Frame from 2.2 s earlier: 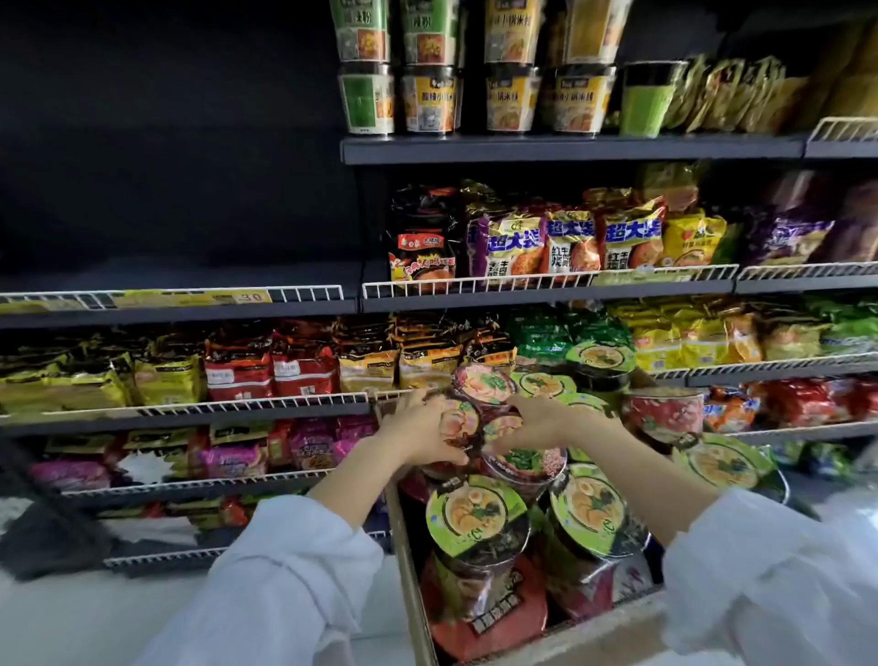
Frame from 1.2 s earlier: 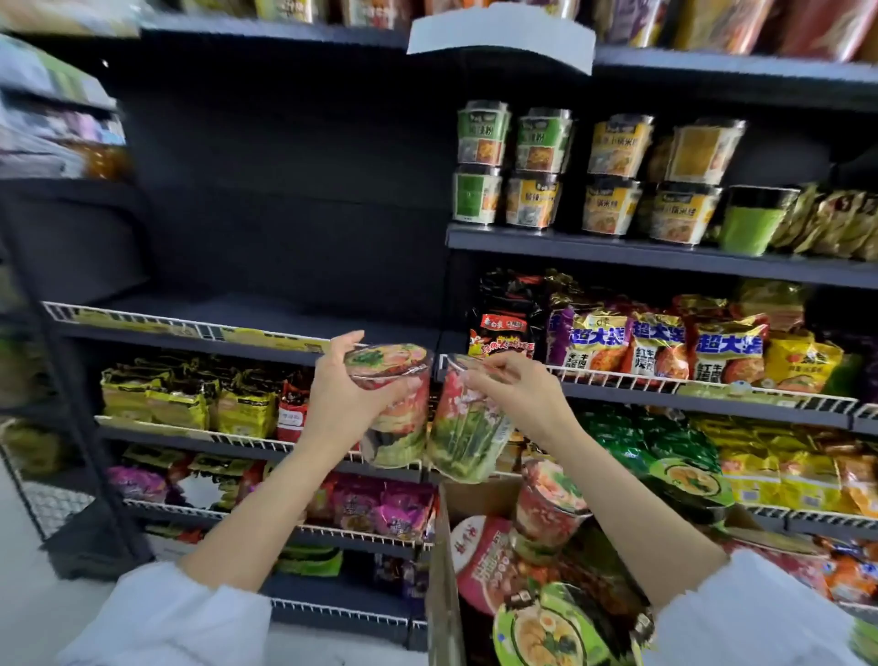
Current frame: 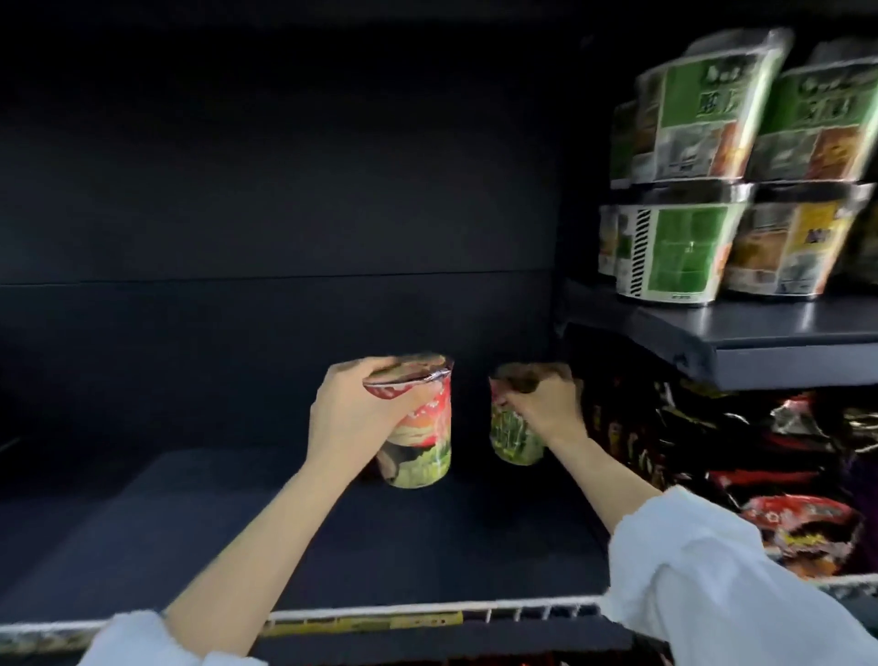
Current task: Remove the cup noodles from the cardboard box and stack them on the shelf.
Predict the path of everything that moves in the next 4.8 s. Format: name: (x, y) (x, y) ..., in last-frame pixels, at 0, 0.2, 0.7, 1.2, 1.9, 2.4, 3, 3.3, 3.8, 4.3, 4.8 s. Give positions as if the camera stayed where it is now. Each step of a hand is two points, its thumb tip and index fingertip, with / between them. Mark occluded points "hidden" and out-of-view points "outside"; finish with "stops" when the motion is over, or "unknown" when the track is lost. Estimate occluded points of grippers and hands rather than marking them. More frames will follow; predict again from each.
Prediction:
red and green floral noodle cup: (521, 415) (527, 427) stops
red and green floral noodle cup: (413, 422) (424, 405) (492, 359) (538, 363) (528, 352) stops
red and green floral noodle cup: outside outside outside outside outside outside outside outside hidden outside (477, 455)
green noodle cup with black rim: hidden hidden hidden hidden hidden hidden hidden hidden hidden outside (569, 486)
left hand: (437, 388)/(411, 359) (447, 377)/(424, 349) (518, 333)/(498, 313) (538, 351)/(536, 316) (549, 389)/(553, 366) outside unknown
right hand: (487, 378)/(498, 379) (495, 398)/(514, 391) (505, 397)/(528, 326) (531, 372)/(559, 340) (575, 419)/(599, 382) outside unknown

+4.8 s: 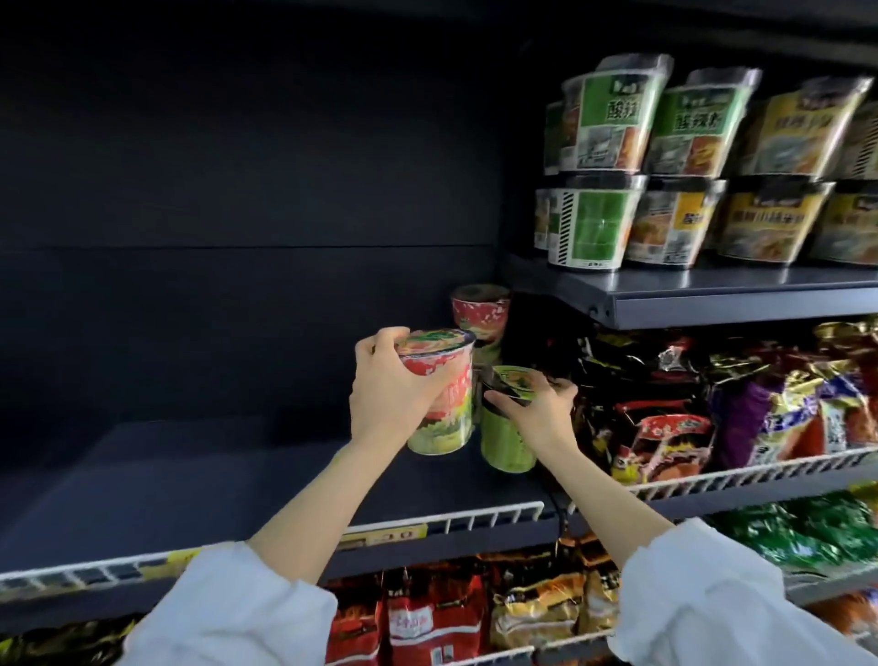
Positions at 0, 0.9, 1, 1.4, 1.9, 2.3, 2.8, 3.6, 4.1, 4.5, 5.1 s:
red and green floral noodle cup: (438, 391) (525, 357) (525, 358) (524, 358) (526, 356) stops
green noodle cup with black rim: outside outside outside outside outside outside outside outside outside (709, 541) (386, 412)
green noodle cup with black rim: outside outside outside outside outside outside outside outside outside outside (471, 386)
left hand: (463, 357)/(411, 322) (555, 344)/(506, 301) (552, 344)/(500, 295) (560, 341)/(489, 301) (536, 370)/(487, 321) (568, 437)/(575, 432) outside outside outside (793, 543)/(653, 463) (420, 401)/(373, 359)
right hand: (488, 391)/(525, 376) (490, 419)/(552, 379) (491, 419)/(551, 378) (490, 423)/(549, 379) (507, 431)/(566, 380) (632, 432)/(618, 412) outside outside outside (861, 573)/(828, 495) (453, 350)/(480, 315)

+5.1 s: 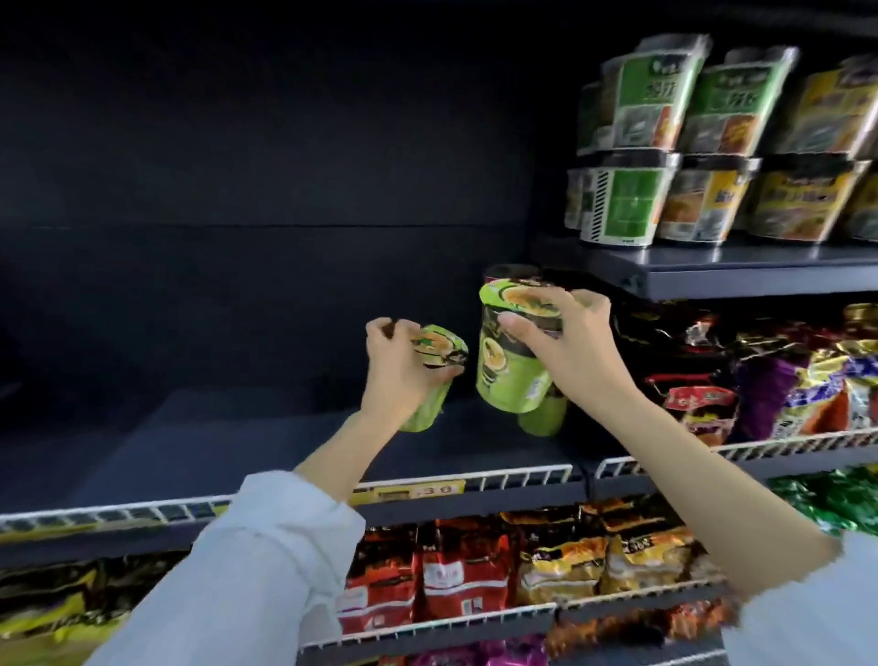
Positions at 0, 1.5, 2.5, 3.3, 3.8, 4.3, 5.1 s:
green noodle cup with black rim: (519, 346) (440, 304) stops
red and green floral noodle cup: outside outside outside outside outside outside (487, 422)
green noodle cup with black rim: outside outside outside outside outside outside (613, 406)
left hand: (463, 367)/(419, 329) (433, 326)/(415, 305) outside outside outside outside (529, 409)/(472, 373)
right hand: (502, 314)/(524, 285) (423, 288)/(440, 266) outside outside outside outside (605, 377)/(640, 328)

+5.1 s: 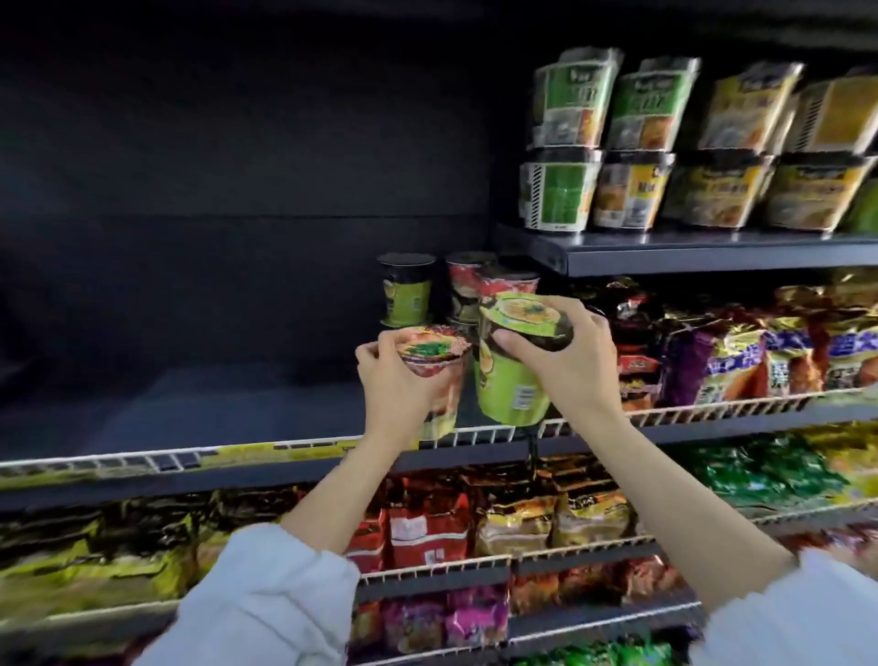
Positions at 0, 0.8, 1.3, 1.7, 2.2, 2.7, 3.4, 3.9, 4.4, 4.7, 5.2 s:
green noodle cup with black rim: (519, 358) (444, 283) (443, 314) stops
green noodle cup with black rim: outside outside outside outside outside outside outside outside outside (525, 434) (321, 330)
green noodle cup with black rim: outside outside outside outside outside outside outside outside (821, 561) (450, 419) (260, 336)
left hand: (457, 365)/(412, 337) (463, 370)/(420, 334) (430, 354)/(417, 334) (434, 340)/(438, 330) (656, 458)/(657, 449) outside outside outside outside/(777, 466) (485, 408)/(445, 356) (280, 315)/(237, 288)
right hand: (500, 329)/(536, 293) (428, 270)/(463, 238) (427, 300)/(443, 267) (468, 315)/(472, 288) (688, 478)/(691, 450) outside outside outside (859, 542)/(858, 453) (487, 408)/(515, 348) (293, 317)/(316, 282)

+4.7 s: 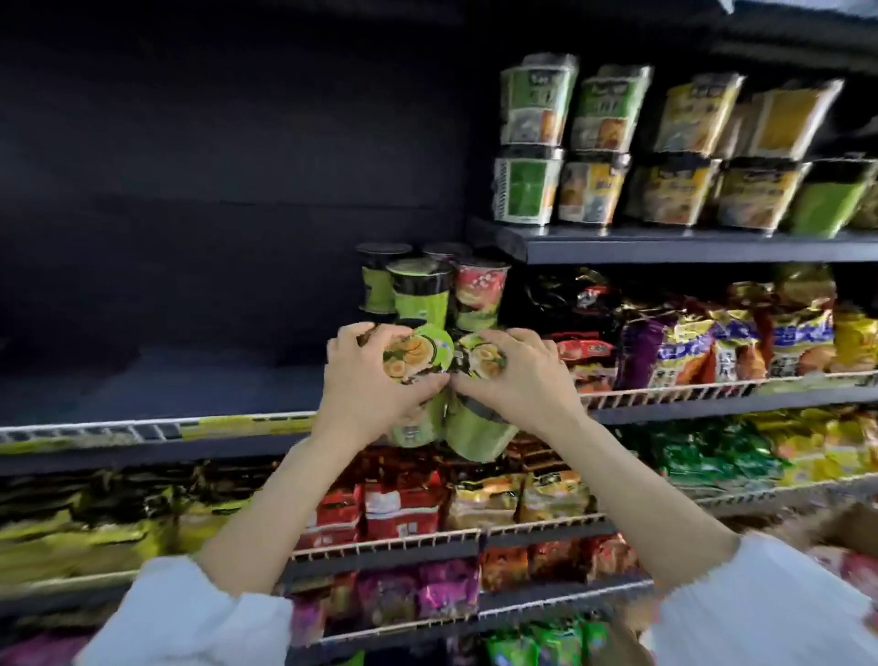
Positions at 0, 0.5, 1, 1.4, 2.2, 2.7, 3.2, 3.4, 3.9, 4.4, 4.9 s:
green noodle cup with black rim: (481, 398) (303, 311) (330, 329) (332, 339) stops
green noodle cup with black rim: (416, 384) (245, 315) (275, 296) (314, 267) (333, 275) stops
left hand: (445, 374)/(413, 330) (264, 294)/(224, 269) (292, 277)/(259, 254) (322, 238)/(298, 232) (314, 292)/(318, 282) (504, 438)/(510, 434) outside outside outside outside/(809, 588) outside/(785, 526)
right hand: (447, 374)/(477, 324) (277, 298)/(300, 266) (311, 333)/(315, 302) (298, 288)/(321, 255) (338, 301)/(342, 285) (538, 425)/(528, 421) outside outside outside outside outside

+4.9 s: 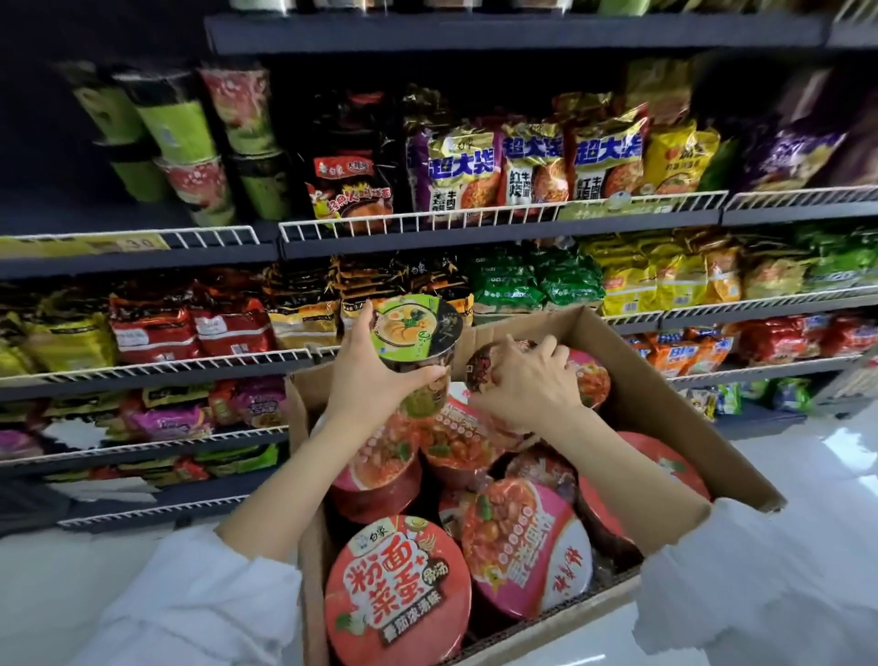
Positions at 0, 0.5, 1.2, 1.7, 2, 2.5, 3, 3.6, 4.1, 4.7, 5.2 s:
green noodle cup with black rim: (416, 350) (81, 241) outside outside (57, 98) (90, 119) stops
red and green floral noodle cup: (502, 391) (216, 270) (93, 170) (135, 192) (128, 194) (137, 196) stops
pink noodle bowl with pink and white lid: (370, 450) (370, 450) (370, 450) (370, 450) (370, 450) (370, 450) (370, 450) (370, 450) (370, 450) (355, 433) (367, 445)
left hand: (445, 362)/(371, 294) (112, 247)/(39, 197) outside outside (61, 88)/(26, 48) (80, 119)/(19, 78) (78, 200)/(93, 190) (271, 358)/(287, 348) (390, 493)/(384, 405) (388, 446)/(392, 453) (386, 395)/(386, 396)
right hand: (467, 395)/(512, 338) (159, 274)/(211, 213) (41, 160)/(74, 125) (83, 171)/(111, 152) (77, 150)/(134, 114) (94, 145)/(128, 129) (109, 186)/(119, 181) (311, 370)/(325, 361) (427, 439)/(472, 397) (460, 438)/(487, 441) (414, 392)/(415, 422)

